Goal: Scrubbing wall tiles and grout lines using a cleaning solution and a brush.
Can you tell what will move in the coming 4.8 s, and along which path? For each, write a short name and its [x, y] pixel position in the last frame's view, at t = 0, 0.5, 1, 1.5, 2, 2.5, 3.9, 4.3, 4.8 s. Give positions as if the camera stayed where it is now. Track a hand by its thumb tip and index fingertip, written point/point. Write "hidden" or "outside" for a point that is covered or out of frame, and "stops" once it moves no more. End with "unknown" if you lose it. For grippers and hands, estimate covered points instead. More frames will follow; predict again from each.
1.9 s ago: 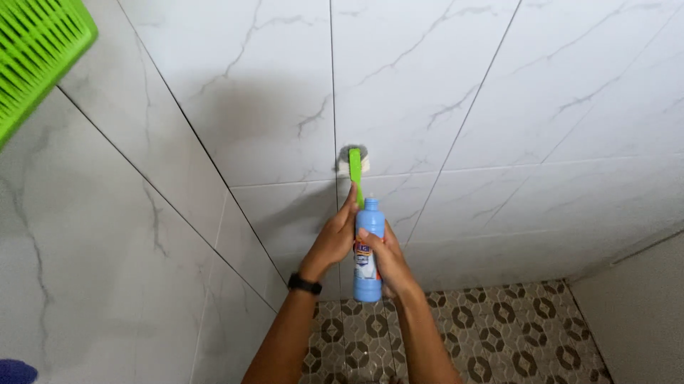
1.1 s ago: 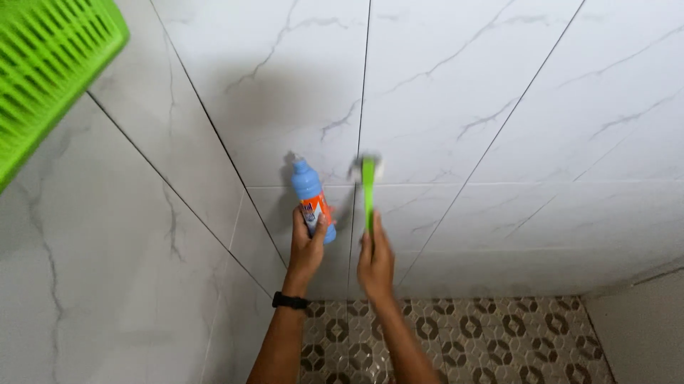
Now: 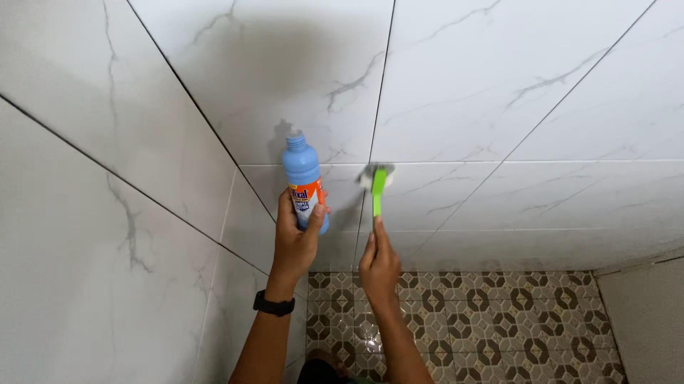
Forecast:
green-handled scrub brush: [377, 198] [390, 152] [413, 51] [390, 142] [384, 205] [414, 166] [372, 198] [392, 110] [396, 38]
right hand: [374, 235]/[381, 214] [384, 201]/[394, 172] [405, 137]/[415, 88] [382, 193]/[392, 161] [379, 242]/[386, 218] [408, 210]/[417, 184] [367, 237]/[375, 214] [384, 169]/[395, 139] [380, 122]/[396, 79]

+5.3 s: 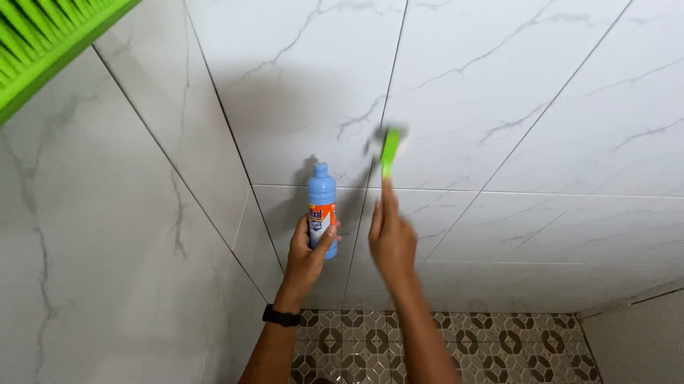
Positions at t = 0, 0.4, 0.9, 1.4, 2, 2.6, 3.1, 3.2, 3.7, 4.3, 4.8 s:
blue cleaner bottle with orange label: [323, 212] [323, 211] [321, 211] [324, 211] [332, 193] [336, 164] [328, 166] [326, 168] [328, 162] [333, 165] [342, 158]
green-handled scrub brush: [388, 163] [377, 199] [406, 93] [430, 116] [431, 156] [426, 196] [421, 239] [427, 227] [435, 230] [435, 203] [483, 131]
left hand: [333, 227]/[327, 212] [333, 226]/[329, 211] [332, 227]/[327, 211] [334, 226]/[331, 214] [342, 212]/[336, 192] [354, 182]/[340, 162] [348, 183]/[328, 156] [347, 184]/[328, 156] [351, 183]/[330, 151] [353, 185]/[333, 152] [361, 178]/[345, 154]
right hand: [377, 207]/[390, 180] [371, 238]/[380, 214] [396, 146]/[410, 114] [418, 160]/[431, 132] [422, 195]/[433, 170] [419, 229]/[426, 211] [416, 257]/[422, 241] [419, 256]/[426, 238] [429, 258]/[434, 241] [429, 233]/[436, 215] [461, 172]/[476, 151]

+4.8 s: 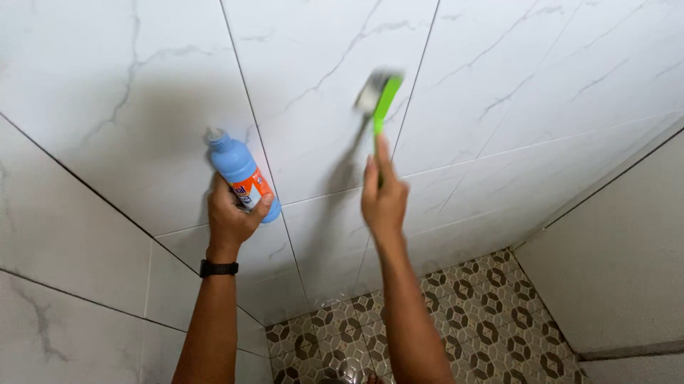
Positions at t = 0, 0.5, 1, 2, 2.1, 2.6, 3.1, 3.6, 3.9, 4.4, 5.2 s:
blue cleaner bottle with orange label: [245, 178] [253, 180] [243, 177] [225, 185] [217, 180] [172, 129] [164, 103] [136, 82] [124, 65] stops
green-handled scrub brush: [381, 115] [346, 126] [335, 210] [264, 126] [281, 191] [252, 62] [350, 47] [468, 23] [305, 82] [258, 45] [415, 43]
left hand: [272, 194]/[248, 172] [278, 201]/[257, 176] [270, 199]/[235, 177] [253, 206]/[230, 180] [245, 201]/[222, 178] [214, 151]/[187, 127] [212, 132]/[169, 96] [186, 108]/[151, 73] [179, 96]/[131, 60] [177, 104]/[103, 25] [176, 106]/[98, 24]
right hand: [371, 161]/[380, 135] [347, 171]/[350, 147] [335, 240]/[336, 218] [270, 181]/[268, 142] [288, 233]/[287, 205] [259, 131]/[260, 82] [355, 111]/[360, 71] [445, 91]/[465, 45] [319, 145]/[318, 106] [298, 122]/[286, 66] [405, 108]/[414, 65]

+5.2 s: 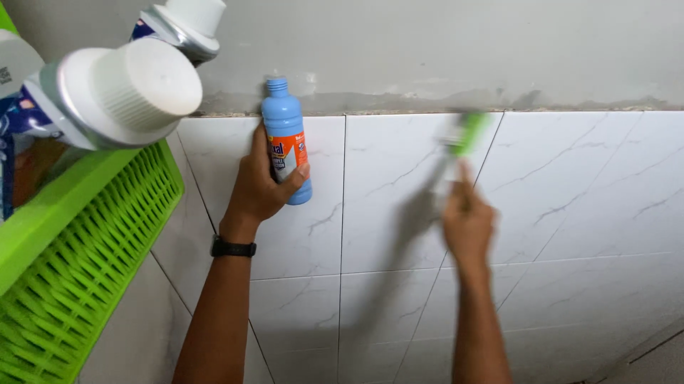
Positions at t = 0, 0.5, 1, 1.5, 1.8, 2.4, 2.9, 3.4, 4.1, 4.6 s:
blue cleaner bottle with orange label: [286, 142] [286, 150] [302, 172] [300, 194] [303, 195] [297, 200] [298, 205] [294, 208] [301, 211] [316, 230]
green-handled scrub brush: [465, 147] [373, 171] [370, 196] [465, 194] [399, 210] [374, 219] [385, 236] [367, 220] [367, 188] [367, 248]
left hand: [308, 166]/[278, 117] [308, 172]/[277, 137] [321, 196]/[291, 158] [317, 212]/[295, 186] [321, 213]/[300, 186] [317, 215]/[291, 191] [319, 219]/[292, 192] [313, 222]/[287, 198] [319, 227]/[296, 200] [333, 249]/[311, 222]
right hand: [454, 190]/[463, 161] [375, 212]/[378, 182] [369, 238]/[371, 214] [452, 223]/[461, 206] [390, 242]/[400, 221] [368, 253]/[375, 231] [380, 267]/[385, 245] [363, 252]/[368, 225] [357, 229]/[366, 200] [362, 275]/[365, 251]

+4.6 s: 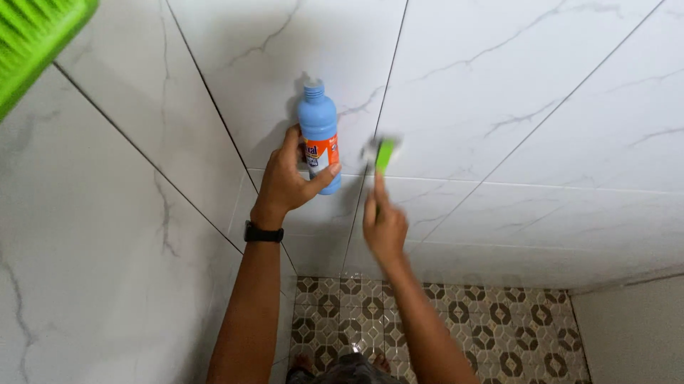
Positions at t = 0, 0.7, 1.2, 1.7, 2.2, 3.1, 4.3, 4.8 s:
blue cleaner bottle with orange label: [320, 140] [336, 131] [331, 129] [325, 134] [323, 135] [315, 137] [312, 143] [320, 137]
green-handled scrub brush: [382, 167] [410, 148] [393, 208] [406, 197] [480, 104] [418, 218] [472, 164] [559, 50]
left hand: [338, 168]/[315, 128] [354, 157]/[328, 121] [349, 156]/[325, 115] [343, 160]/[320, 125] [341, 161]/[320, 123] [335, 161]/[315, 120] [332, 165]/[308, 131] [337, 162]/[313, 125]
right hand: [371, 197]/[380, 170] [397, 181]/[408, 155] [386, 233]/[393, 214] [396, 223]/[405, 202] [457, 145]/[473, 119] [409, 238]/[418, 221] [455, 193]/[470, 169] [533, 97]/[548, 65]

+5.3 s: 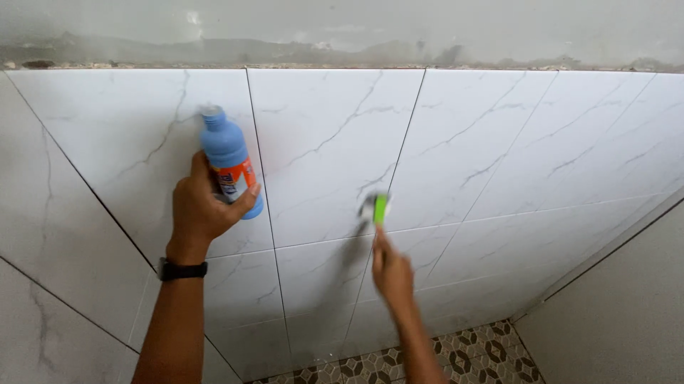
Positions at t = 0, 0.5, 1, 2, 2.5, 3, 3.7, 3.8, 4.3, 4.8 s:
blue cleaner bottle with orange label: [232, 163] [204, 167] [207, 117] [187, 109] [210, 126] [216, 116] [204, 114] [210, 113] [209, 112] [205, 110]
green-handled scrub brush: [379, 219] [360, 199] [386, 89] [362, 179] [366, 67] [338, 199] [312, 212] [307, 150] [301, 232] [291, 128]
left hand: [258, 188]/[223, 156] [236, 179]/[192, 155] [245, 141]/[144, 64] [218, 148]/[176, 79] [243, 153]/[210, 102] [247, 133]/[202, 66] [236, 130]/[190, 68] [241, 128]/[195, 72] [237, 124]/[195, 66] [232, 122]/[189, 64]
right hand: [376, 245]/[377, 230] [362, 237]/[364, 208] [387, 143]/[387, 100] [357, 219]/[362, 188] [362, 131]/[363, 91] [339, 237]/[340, 209] [310, 250]/[313, 222] [303, 193]/[305, 157] [298, 269]/[302, 236] [290, 186]/[293, 138]

